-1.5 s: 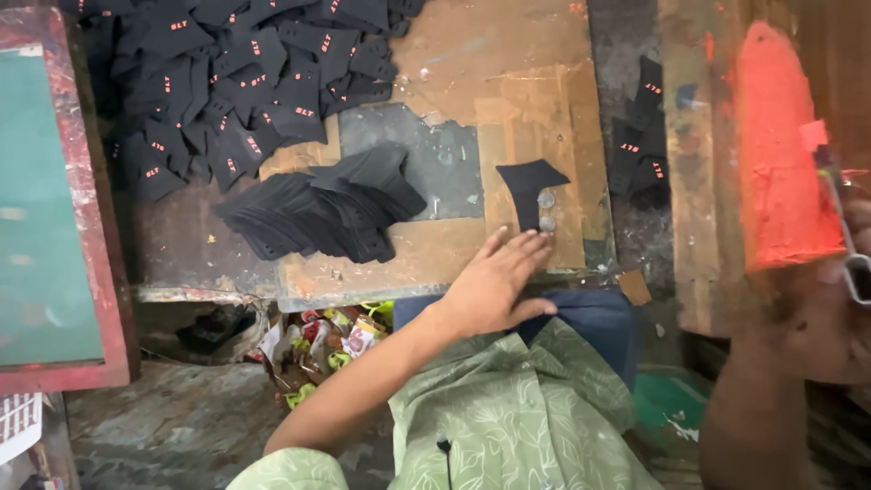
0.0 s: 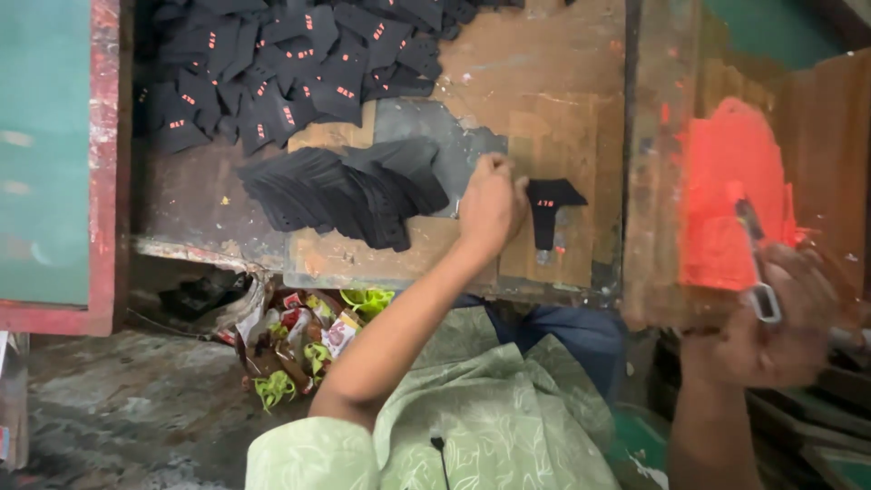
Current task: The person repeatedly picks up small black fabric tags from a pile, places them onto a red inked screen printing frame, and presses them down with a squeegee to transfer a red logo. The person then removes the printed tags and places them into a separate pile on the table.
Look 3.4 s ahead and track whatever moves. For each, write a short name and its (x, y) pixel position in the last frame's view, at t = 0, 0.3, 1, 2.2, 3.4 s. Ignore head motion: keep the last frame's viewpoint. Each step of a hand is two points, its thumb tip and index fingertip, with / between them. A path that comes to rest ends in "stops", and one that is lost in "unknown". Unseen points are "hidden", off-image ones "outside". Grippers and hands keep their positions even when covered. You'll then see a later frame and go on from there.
black fabric tag: hidden hidden (472, 188) (558, 193) hidden
wooden screen printing frame with red ink: (755, 163) (826, 163) (804, 175) (796, 188) (688, 156)
small metal squeegee: (755, 259) (847, 282) (851, 249) (823, 245) (548, 239)
left hand: (530, 180)/(520, 170) (525, 180)/(514, 172) (524, 261)/(482, 204) (568, 303)/(558, 233) (523, 244)/(493, 202)
right hand: (747, 289)/(767, 264) (824, 304)/(851, 289) (841, 289)/(860, 260) (821, 282)/(852, 255) (561, 269)/(545, 244)

